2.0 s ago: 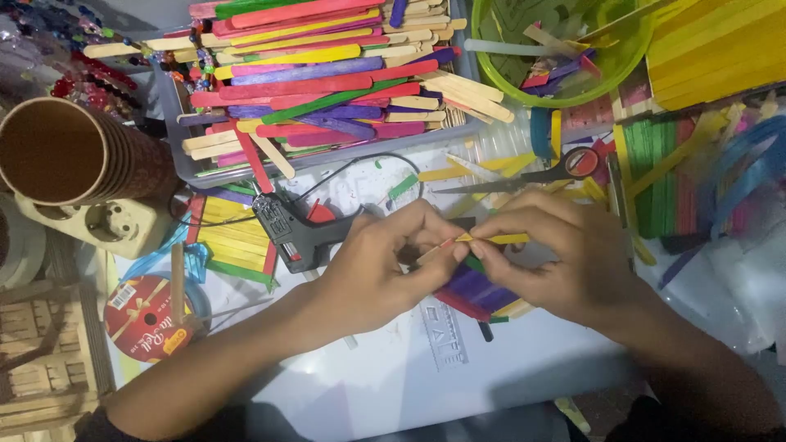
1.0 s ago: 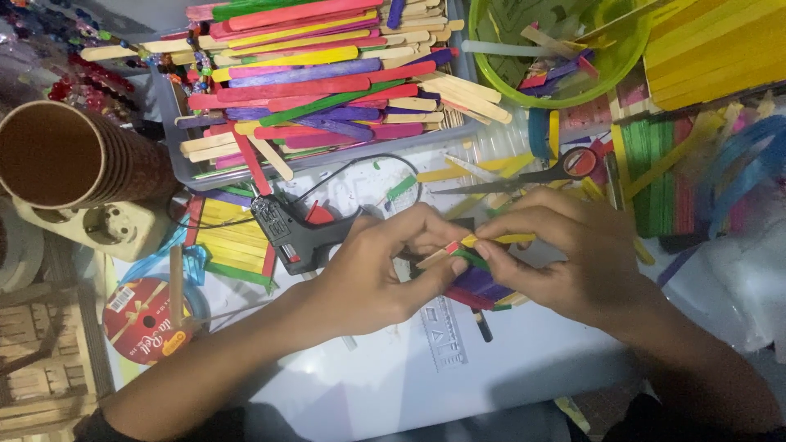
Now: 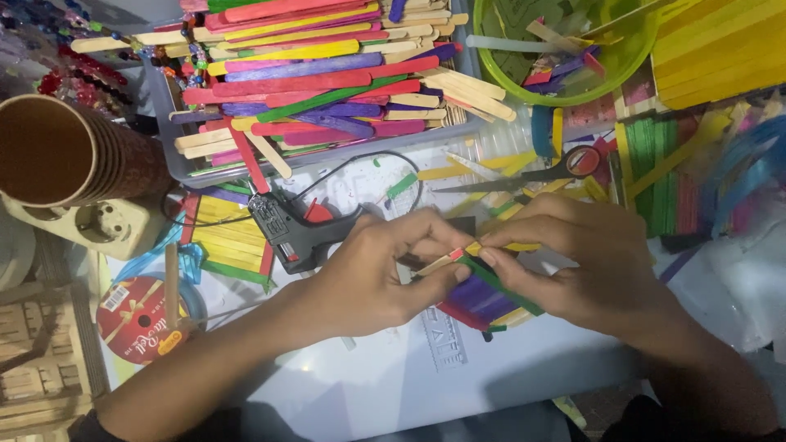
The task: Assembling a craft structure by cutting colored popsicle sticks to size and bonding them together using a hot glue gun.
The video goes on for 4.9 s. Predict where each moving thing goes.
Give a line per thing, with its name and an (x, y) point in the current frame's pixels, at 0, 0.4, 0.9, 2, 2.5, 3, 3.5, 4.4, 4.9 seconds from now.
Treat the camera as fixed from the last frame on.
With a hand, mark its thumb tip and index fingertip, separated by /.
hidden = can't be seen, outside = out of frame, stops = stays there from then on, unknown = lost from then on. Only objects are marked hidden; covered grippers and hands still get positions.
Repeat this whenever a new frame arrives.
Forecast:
purple popsicle stick panel with green and red edges: (484, 295) (485, 298) (484, 296) (345, 332) (338, 332) (330, 331) stops
yellow popsicle stick strip: (506, 247) (511, 250) (509, 250) (436, 266) hidden hidden hidden (428, 257) (425, 229)
short yellow stick piece: hidden hidden hidden (455, 305) (455, 305) (455, 305) (455, 305) (435, 265) (431, 234)
black sandpaper square: (459, 228) (459, 228) (459, 228) (459, 228) (459, 228) (459, 228) (455, 256) (450, 258) (445, 259)
black pencil: (486, 335) (486, 335) (486, 335) (486, 335) (463, 226) (502, 233) (525, 250) stops
left hand: (466, 268)/(472, 253) (463, 270)/(469, 255) (468, 273)/(471, 257) (413, 285)/(407, 267) (448, 262)/(428, 267) (434, 266)/(441, 272) (438, 266)/(445, 275) (401, 267)/(410, 257) (404, 241)/(396, 229)
right hand: (482, 256)/(485, 241) (483, 255)/(490, 243) (484, 256)/(487, 246) (449, 273)/(488, 261) (487, 249)/(488, 247) (481, 296)/(492, 281) (513, 280)/(507, 292) (488, 365)/(475, 324) (487, 332)/(480, 300)

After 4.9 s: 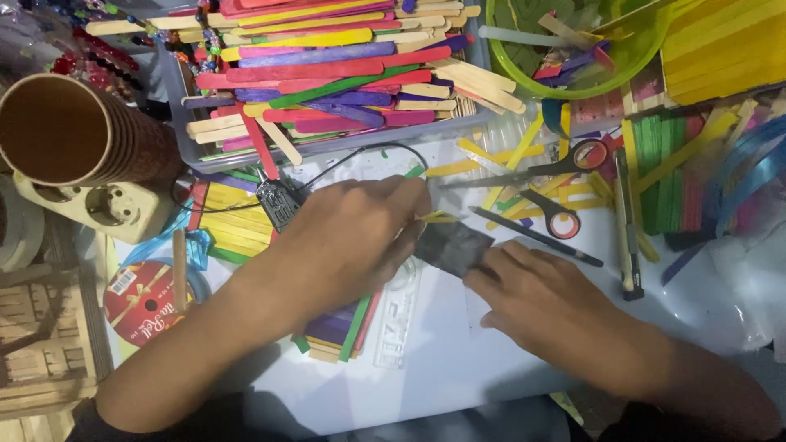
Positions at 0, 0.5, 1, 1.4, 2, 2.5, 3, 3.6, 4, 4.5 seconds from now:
yellow popsicle stick strip: (432, 216) (437, 224) (432, 208) (437, 215) (452, 191) (461, 306) (481, 322) (486, 376) hidden hidden
short yellow stick piece: (440, 220) (448, 217) (458, 214) (468, 211) (495, 184) (481, 320) (509, 333) hidden hidden hidden
clear plastic triangle ruler: (397, 322) (397, 322) (397, 322) (391, 327) (488, 338) hidden hidden (494, 330) (492, 342) (488, 341)
black sandpaper square: (452, 247) (452, 248) (454, 241) (474, 273) stops
stack of brown paper cups: (81, 133) (81, 133) (81, 133) (81, 133) (81, 133) (81, 133) (81, 133) (81, 133) (66, 126) (6, 69)
left hand: (411, 228)/(404, 216) (417, 234)/(408, 229) (427, 216)/(426, 201) (429, 221)/(431, 206) (415, 209)/(405, 191) (442, 311)/(449, 300) (474, 337)/(481, 321) (478, 399)/(484, 375) (482, 360)/(472, 363) (473, 358)/(470, 365)
right hand: (490, 323)/(484, 291) (475, 302)/(463, 294) (432, 291)/(416, 271) (432, 279)/(446, 286) (561, 310)/(544, 301) (627, 209)/(676, 236) (485, 251)/(489, 198) (237, 222)/(197, 217) (131, 144)/(111, 134) (102, 100)/(76, 84)

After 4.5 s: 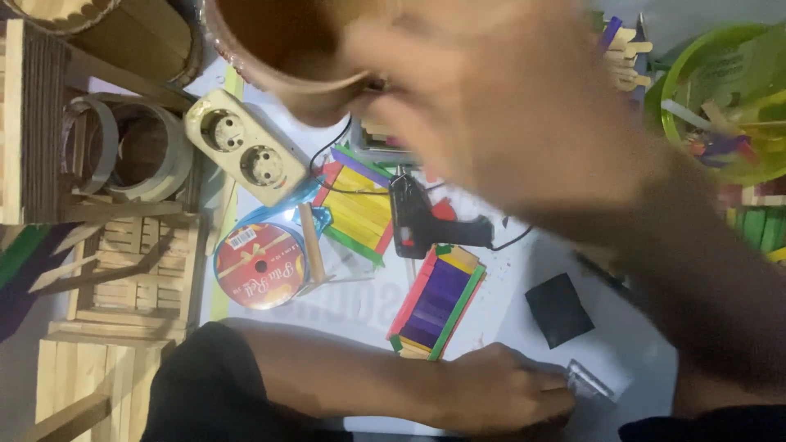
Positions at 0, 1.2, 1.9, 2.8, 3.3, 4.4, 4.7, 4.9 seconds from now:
clear plastic triangle ruler: (589, 383) (588, 390) (582, 384) (588, 387) (582, 382) (582, 382) (636, 427) (623, 341)
stack of brown paper cups: (301, 43) (289, 30) (310, 14) stops
black glue gun plug: (323, 94) (323, 94) (312, 87) (255, 169) hidden hidden (277, 169) (277, 169)
left hand: (548, 396)/(544, 402) (547, 417)/(553, 416) (555, 411)/(551, 409) (548, 422)/(554, 411) (547, 411)/(562, 406) (547, 420)/(547, 407) outside/(609, 434) (570, 314)/(590, 310)
right hand: (380, 90)/(370, 73) (362, 48)/(346, 68) (317, 156)/(329, 162) (278, 177)/(220, 113) (245, 153)/(261, 155) (255, 168)/(217, 156) (494, 232)/(501, 168) (754, 238)/(721, 207)

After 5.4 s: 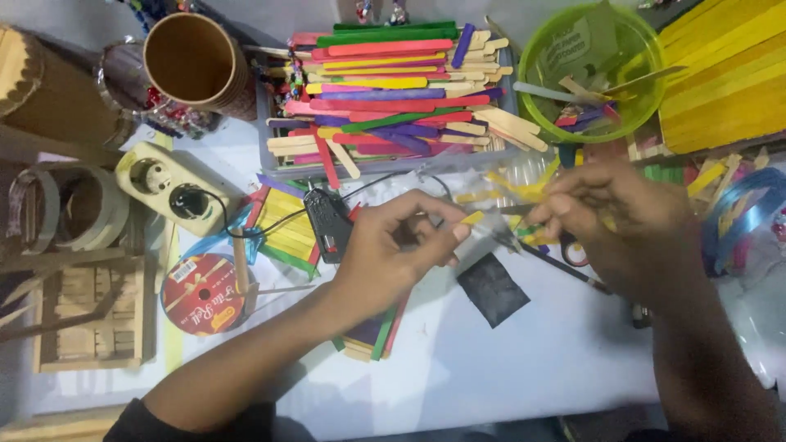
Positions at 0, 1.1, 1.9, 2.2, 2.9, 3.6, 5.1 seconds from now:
yellow popsicle stick strip: (472, 220) (506, 268) (547, 222) (502, 237) (532, 219) (519, 217) (515, 214)
short yellow stick piece: hidden (457, 204) (507, 273) stops
clear plastic triangle ruler: (489, 231) (453, 183) (472, 221) (489, 259) (525, 238) (524, 245) (519, 239)
left hand: (464, 229)/(464, 223) (450, 216)/(448, 211) (464, 230)/(455, 230) (485, 271)/(472, 259) (518, 227)/(511, 209) (506, 228)/(508, 191) (499, 219)/(496, 202)
right hand: (553, 200)/(556, 194) (519, 280)/(499, 260) (564, 196)/(552, 202) (495, 225)/(494, 214) (525, 225)/(545, 210) (523, 228)/(539, 212) (522, 228)/(525, 206)

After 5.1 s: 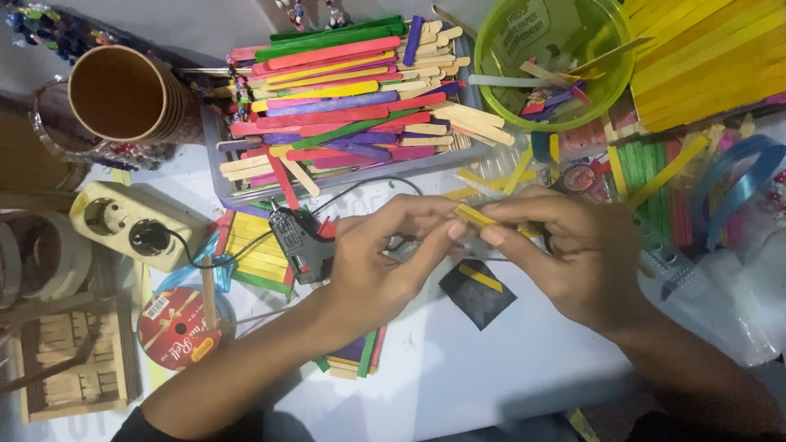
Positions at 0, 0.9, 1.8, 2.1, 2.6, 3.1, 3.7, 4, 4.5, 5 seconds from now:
yellow popsicle stick strip: (479, 219) (475, 219) (474, 221) (474, 221) (477, 222) (475, 224) (461, 214) (467, 222) (474, 230) (481, 234)
clear plastic triangle ruler: (481, 248) (480, 248) (479, 249) (479, 249) (482, 250) (481, 251) (487, 241) (485, 248) (496, 259) (501, 261)
black pencil: hidden hidden hidden hidden hidden hidden hidden hidden (641, 187) (669, 264)
left hand: (458, 229)/(454, 210) (457, 229)/(456, 208) (459, 228)/(462, 211) (461, 229)/(464, 209) (460, 230)/(466, 211) (458, 233)/(459, 214) (435, 224)/(431, 203) (440, 229)/(437, 211) (446, 238)/(443, 217) (456, 244)/(455, 226)
right hand: (491, 230)/(492, 206) (481, 233)/(488, 213) (481, 239)/(484, 217) (484, 238)/(484, 217) (483, 238)/(482, 217) (481, 241)/(480, 220) (522, 240)/(509, 228) (517, 256)/(539, 246) (654, 188)/(697, 112) (641, 280)/(605, 252)

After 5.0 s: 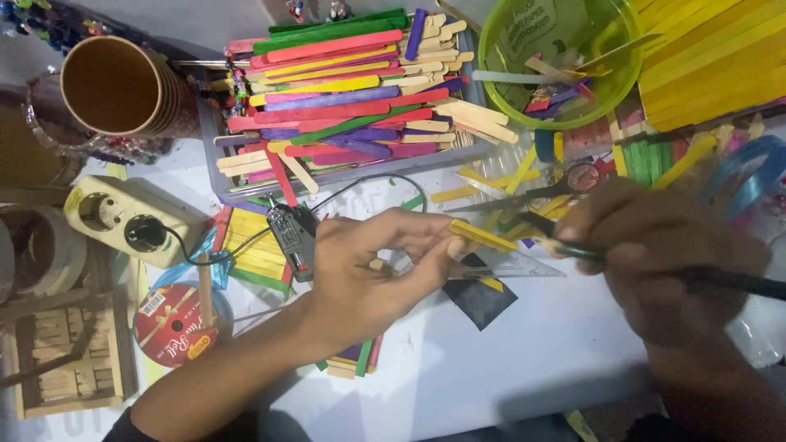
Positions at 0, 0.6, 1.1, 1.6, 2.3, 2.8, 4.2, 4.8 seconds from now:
black pencil: (675, 269) (647, 275) (645, 275) (642, 267) (644, 262) (645, 264) (643, 282) (645, 280)
left hand: (457, 246)/(456, 227) (466, 256)/(467, 237) (469, 251)/(470, 238) (468, 250)/(469, 234) (463, 248)/(462, 230) (464, 247)/(466, 232) (467, 251)/(468, 236) (468, 250)/(471, 237)
right hand: (648, 286)/(610, 256) (534, 261)/(524, 249) (530, 254)/(522, 247) (531, 244)/(529, 228) (534, 245)/(534, 229) (536, 244)/(533, 228) (520, 254)/(514, 248) (523, 253)/(517, 247)

